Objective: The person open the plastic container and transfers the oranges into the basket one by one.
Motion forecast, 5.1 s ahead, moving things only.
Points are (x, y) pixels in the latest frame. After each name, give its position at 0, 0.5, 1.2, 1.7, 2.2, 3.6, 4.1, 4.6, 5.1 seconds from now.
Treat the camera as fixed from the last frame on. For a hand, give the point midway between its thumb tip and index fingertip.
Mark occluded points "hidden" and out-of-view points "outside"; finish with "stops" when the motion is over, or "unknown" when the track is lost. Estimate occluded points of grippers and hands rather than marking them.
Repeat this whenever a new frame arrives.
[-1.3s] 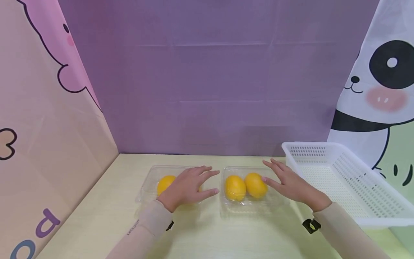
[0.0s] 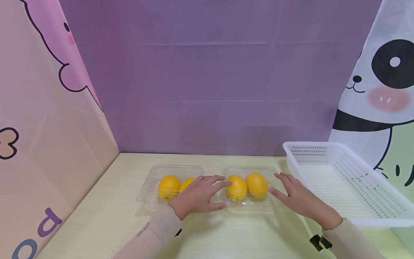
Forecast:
right hand: (264, 179) (266, 183) (268, 190) (272, 193) (273, 194) (275, 197) stops

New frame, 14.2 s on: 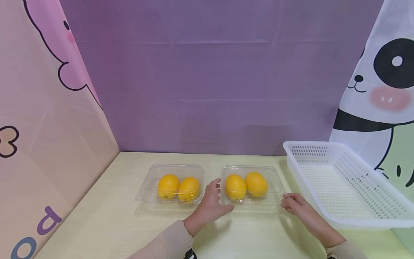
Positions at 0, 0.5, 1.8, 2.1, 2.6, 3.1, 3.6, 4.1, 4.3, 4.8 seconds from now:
left hand: (221, 191) (226, 189) (227, 183) (227, 181) (226, 174) (225, 167) (225, 162) (225, 159) unknown

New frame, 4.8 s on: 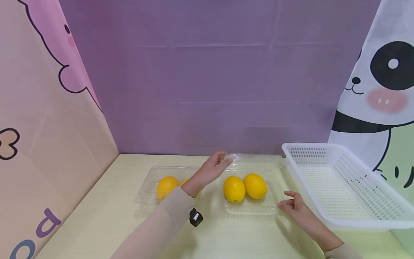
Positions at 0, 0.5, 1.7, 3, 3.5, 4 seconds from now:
clear plastic clamshell container: (252, 184) (251, 182) (251, 179) (250, 176) stops
left hand: (223, 155) (220, 151) (217, 147) (216, 145) (216, 146) (216, 149)

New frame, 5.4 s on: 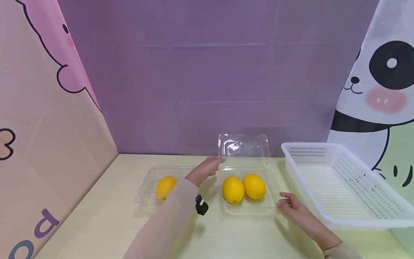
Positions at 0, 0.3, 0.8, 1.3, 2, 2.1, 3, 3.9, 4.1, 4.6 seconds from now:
left hand: (218, 159) (216, 165) (217, 176) (216, 183) stops
right hand: (271, 197) (271, 197) (270, 197) (271, 197) (271, 197) (271, 197) (272, 194) (259, 178) (256, 178) (250, 178)

